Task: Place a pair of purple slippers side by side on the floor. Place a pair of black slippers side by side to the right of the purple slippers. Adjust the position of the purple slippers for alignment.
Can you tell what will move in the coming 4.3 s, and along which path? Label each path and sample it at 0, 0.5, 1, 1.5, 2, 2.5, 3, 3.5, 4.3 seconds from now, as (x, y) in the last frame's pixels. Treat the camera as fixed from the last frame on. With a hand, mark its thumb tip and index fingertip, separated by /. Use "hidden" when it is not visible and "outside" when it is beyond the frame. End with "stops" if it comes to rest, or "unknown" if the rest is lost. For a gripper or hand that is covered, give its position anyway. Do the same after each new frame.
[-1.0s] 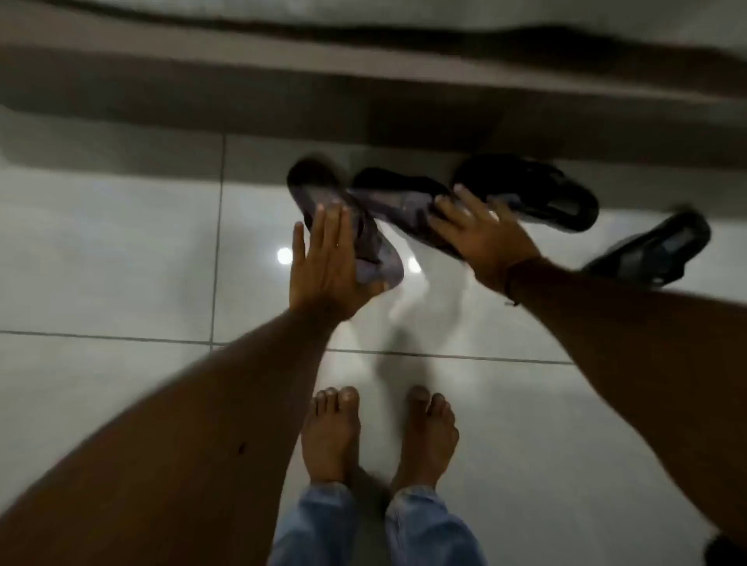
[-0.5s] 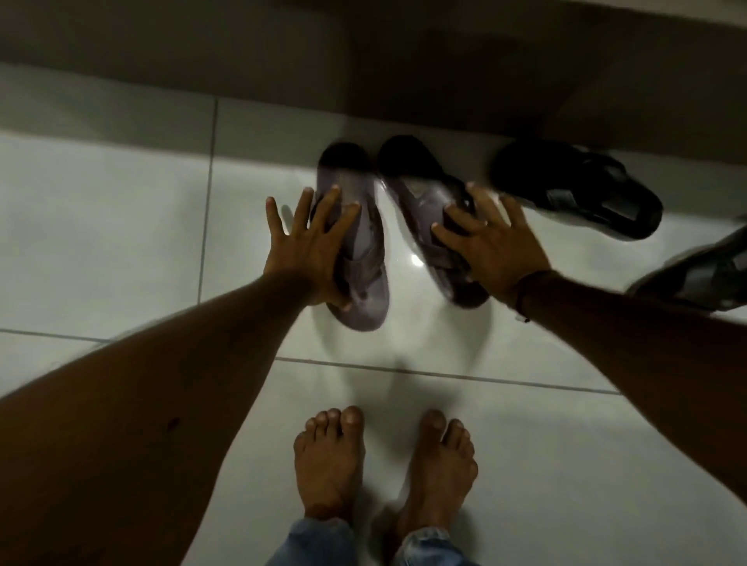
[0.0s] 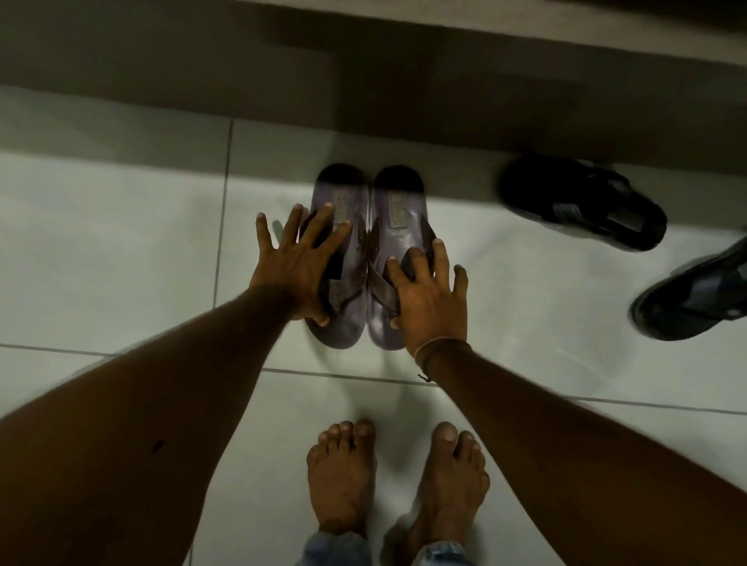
purple slipper: (338, 256) (322, 254) (322, 254) (322, 254) (322, 254) (322, 254) (336, 258) (327, 279) (333, 277)
purple slipper: (398, 257) (393, 259) (393, 259) (393, 259) (393, 259) (393, 259) (396, 258) (386, 279) (398, 274)
black slipper: (582, 203) (582, 203) (587, 202) (641, 282) (664, 279) stops
black slipper: (704, 293) (704, 293) (719, 286) (731, 297) (742, 289) outside stops
left hand: (334, 324)/(343, 218) (551, 311)/(511, 213) (635, 219)/(642, 172) (664, 263)/(621, 256) (679, 256)/(630, 245) (405, 342)/(384, 289) (336, 352)/(338, 225) (318, 400)/(322, 275) (368, 387)/(358, 269)
right hand: (389, 314)/(396, 259) (629, 415)/(684, 355) (689, 295)/outside (715, 363)/(743, 282) outside (510, 377)/(492, 315) (400, 321)/(398, 238) (389, 343)/(385, 260) (457, 401)/(485, 287)

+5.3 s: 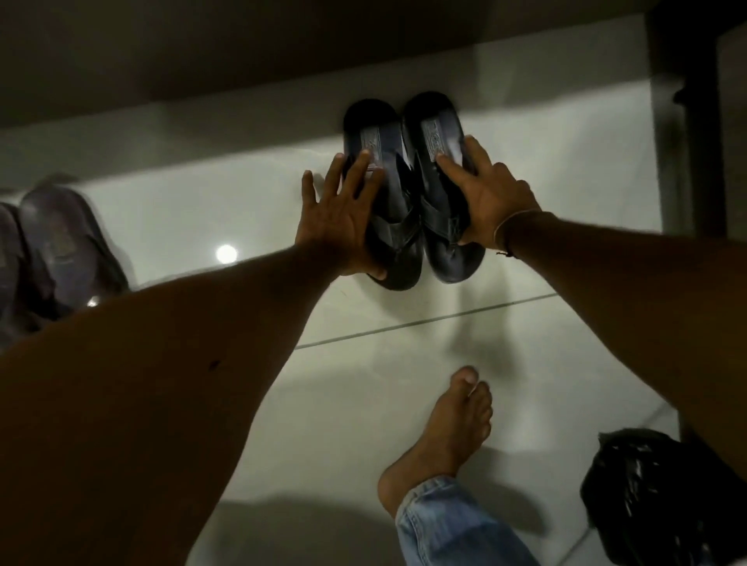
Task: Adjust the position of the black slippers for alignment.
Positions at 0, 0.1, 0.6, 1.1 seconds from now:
black slipper: (383, 194) (379, 204) (374, 232) (370, 230)
black slipper: (444, 187) (440, 199) (432, 226) (431, 223)
left hand: (391, 272)/(376, 164) (385, 280)/(374, 173) (380, 308)/(369, 204) (381, 320)/(363, 191)
right hand: (452, 250)/(439, 152) (448, 261)/(435, 163) (440, 281)/(431, 190) (460, 295)/(451, 171)

